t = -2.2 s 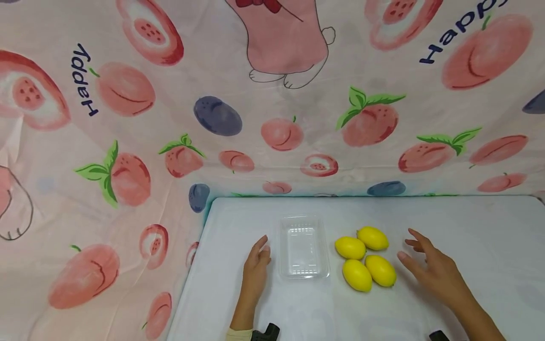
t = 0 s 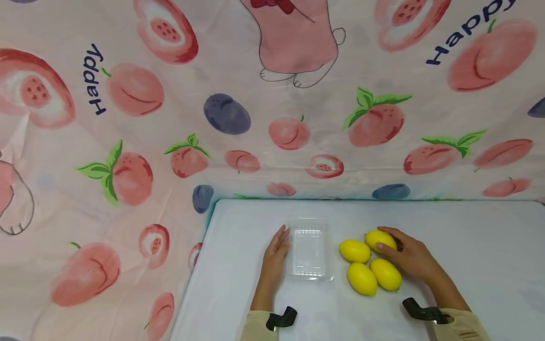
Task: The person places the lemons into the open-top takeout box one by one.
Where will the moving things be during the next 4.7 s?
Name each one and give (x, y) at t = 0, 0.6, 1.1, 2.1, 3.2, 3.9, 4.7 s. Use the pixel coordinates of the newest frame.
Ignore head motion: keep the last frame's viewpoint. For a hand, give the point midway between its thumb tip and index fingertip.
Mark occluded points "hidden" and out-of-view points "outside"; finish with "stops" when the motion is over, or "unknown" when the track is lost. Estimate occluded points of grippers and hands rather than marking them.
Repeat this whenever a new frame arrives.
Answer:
yellow lemon: (381, 241) (383, 241) (388, 239) (361, 227) (321, 228) (314, 230) (309, 233)
right hand: (376, 235) (379, 239) (384, 235) (358, 224) (318, 225) stops

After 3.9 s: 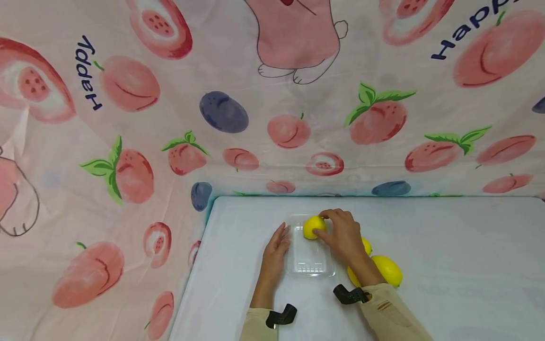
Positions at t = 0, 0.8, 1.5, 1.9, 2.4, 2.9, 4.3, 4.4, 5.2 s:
yellow lemon: (366, 246) (366, 246) (366, 246) (366, 246) (354, 249) (353, 249) (352, 241) (349, 240) (323, 233)
right hand: (318, 223) (321, 222) (345, 225) (352, 235) (351, 242) (350, 244) (349, 237) (346, 236) (320, 231)

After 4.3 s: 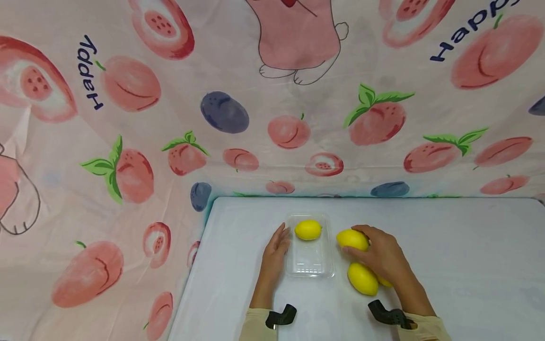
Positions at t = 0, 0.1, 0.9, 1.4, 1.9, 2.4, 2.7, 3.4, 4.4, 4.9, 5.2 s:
yellow lemon: (353, 241) (349, 240) (323, 232) (314, 237) (311, 239) (310, 242) (308, 246) stops
right hand: (348, 237) (345, 236) (320, 231) (311, 235) (307, 237) (306, 241) (305, 244) (305, 245) (356, 237) (383, 246) (384, 257)

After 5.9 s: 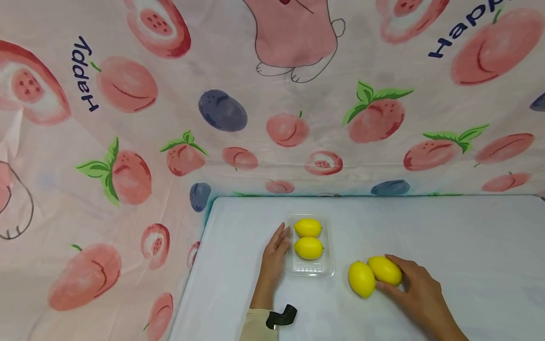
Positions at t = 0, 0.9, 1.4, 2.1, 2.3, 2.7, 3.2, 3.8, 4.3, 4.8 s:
yellow lemon: (385, 270) (389, 267) (384, 258) (353, 249) (342, 247) (329, 249) (322, 253) (319, 258) stops
right hand: (380, 268) (389, 263) (382, 256) (349, 244) (338, 243) (324, 245) (316, 250) stops

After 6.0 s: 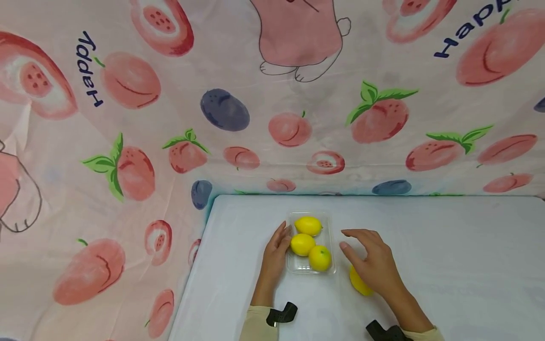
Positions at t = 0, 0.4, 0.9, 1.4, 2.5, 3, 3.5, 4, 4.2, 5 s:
yellow lemon: (359, 280) (359, 280) (359, 280) (364, 279) (363, 283) (361, 278) (355, 260) (342, 242) (336, 236) (322, 233)
right hand: (342, 237) (358, 241) (361, 254) (360, 262) (357, 272) (354, 267) (350, 252) (339, 236) (332, 232) (320, 230)

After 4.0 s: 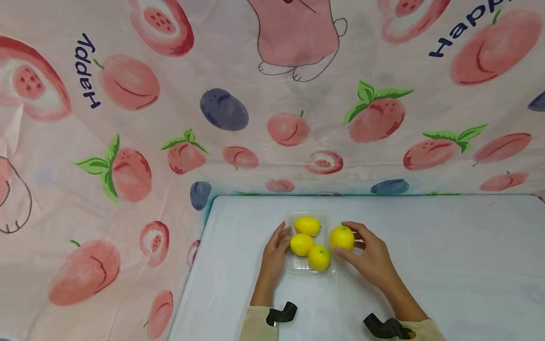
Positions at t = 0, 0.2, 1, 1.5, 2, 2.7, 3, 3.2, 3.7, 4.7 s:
yellow lemon: (341, 240) (335, 234) (321, 232) (320, 231) (320, 232) stops
right hand: (338, 234) (331, 231) (319, 229) (320, 222) (318, 224) (316, 227) (316, 227) (316, 228) (316, 228) (339, 231)

